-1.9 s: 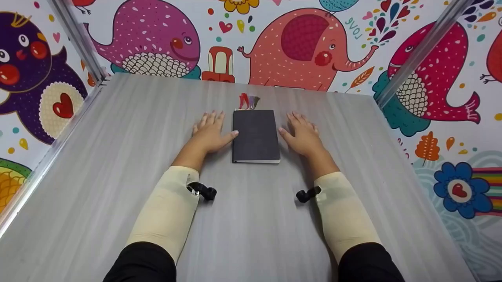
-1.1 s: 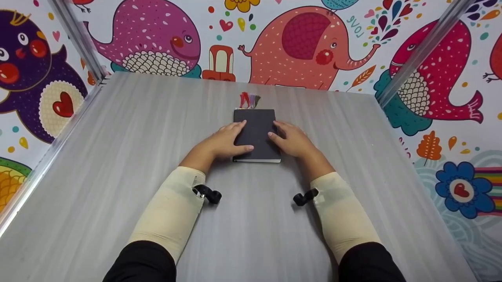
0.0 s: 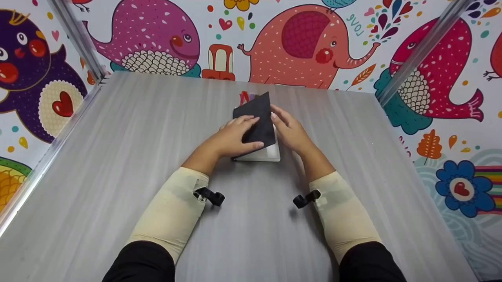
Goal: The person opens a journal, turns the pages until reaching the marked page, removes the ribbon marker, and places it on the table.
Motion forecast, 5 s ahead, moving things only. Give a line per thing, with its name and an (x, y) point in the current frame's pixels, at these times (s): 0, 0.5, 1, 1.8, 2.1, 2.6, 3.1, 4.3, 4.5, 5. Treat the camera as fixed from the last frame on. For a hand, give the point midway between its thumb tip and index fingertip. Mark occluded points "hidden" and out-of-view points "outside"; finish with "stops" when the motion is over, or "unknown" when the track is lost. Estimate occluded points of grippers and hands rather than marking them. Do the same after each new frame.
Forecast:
black journal with white pages: (256, 133) (256, 131) (257, 132) (252, 133) (247, 133) (239, 133) (236, 133) stops
left hand: (261, 135) (264, 125) (258, 117) (238, 107) (229, 108) (216, 121) (222, 130) (223, 137) unknown
right hand: (270, 113) (269, 110) (267, 111) (262, 134) (262, 137) (261, 140) (258, 143) (256, 151) stops

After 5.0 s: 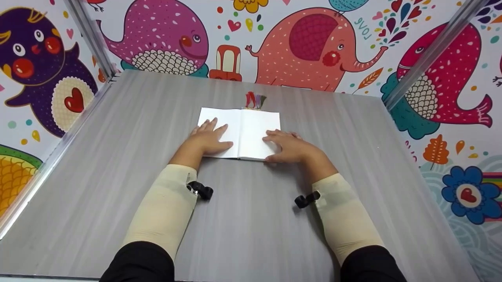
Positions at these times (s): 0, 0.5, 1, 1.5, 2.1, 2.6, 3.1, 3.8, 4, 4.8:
right hand: (264, 152) (266, 154) (265, 146) (263, 134) (259, 128) (267, 123) (264, 134) (262, 144) unknown

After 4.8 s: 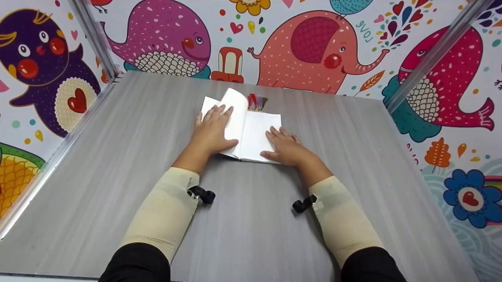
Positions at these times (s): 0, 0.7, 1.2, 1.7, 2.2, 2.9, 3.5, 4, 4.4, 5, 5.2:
left hand: (235, 128) (234, 135) (231, 142) (231, 143) (231, 142) (238, 142) (242, 145) (241, 141) (242, 127) (241, 121) (234, 115)
right hand: (263, 146) (261, 147) (262, 150) (264, 153) (265, 156) (265, 144) (263, 133) (265, 131) (265, 132) (265, 141) unknown

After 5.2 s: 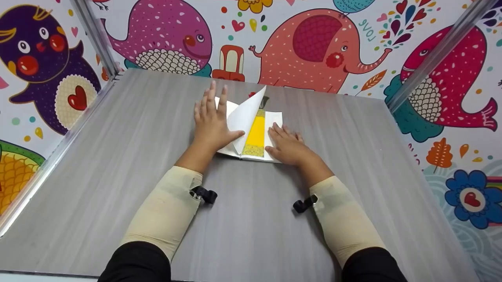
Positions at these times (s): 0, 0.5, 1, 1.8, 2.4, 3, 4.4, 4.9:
yellow bookmark with lilac tassel: (255, 135) (255, 135) (255, 135) (255, 135) (255, 135) (247, 132) (268, 137) (272, 136)
left hand: (236, 114) (235, 116) (233, 129) unknown

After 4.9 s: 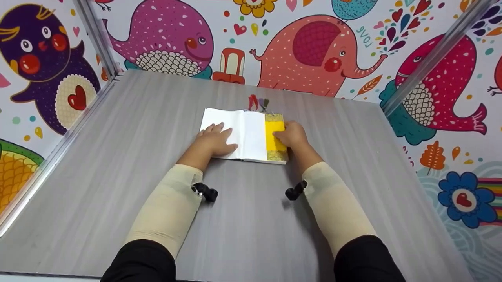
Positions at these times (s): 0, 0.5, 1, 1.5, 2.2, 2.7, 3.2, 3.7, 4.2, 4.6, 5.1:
yellow bookmark with lilac tassel: (275, 137) (279, 133) (297, 135) (301, 142) stops
right hand: (279, 132) (287, 128) (304, 131) (308, 136) (299, 133) (277, 136) (263, 147) unknown

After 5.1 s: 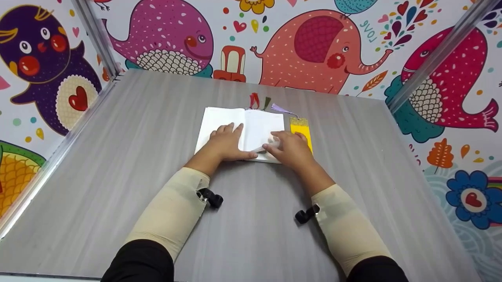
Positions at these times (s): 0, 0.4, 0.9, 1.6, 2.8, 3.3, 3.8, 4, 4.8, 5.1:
left hand: (249, 142) (249, 140) (248, 130) (247, 125) (240, 129) (237, 135) unknown

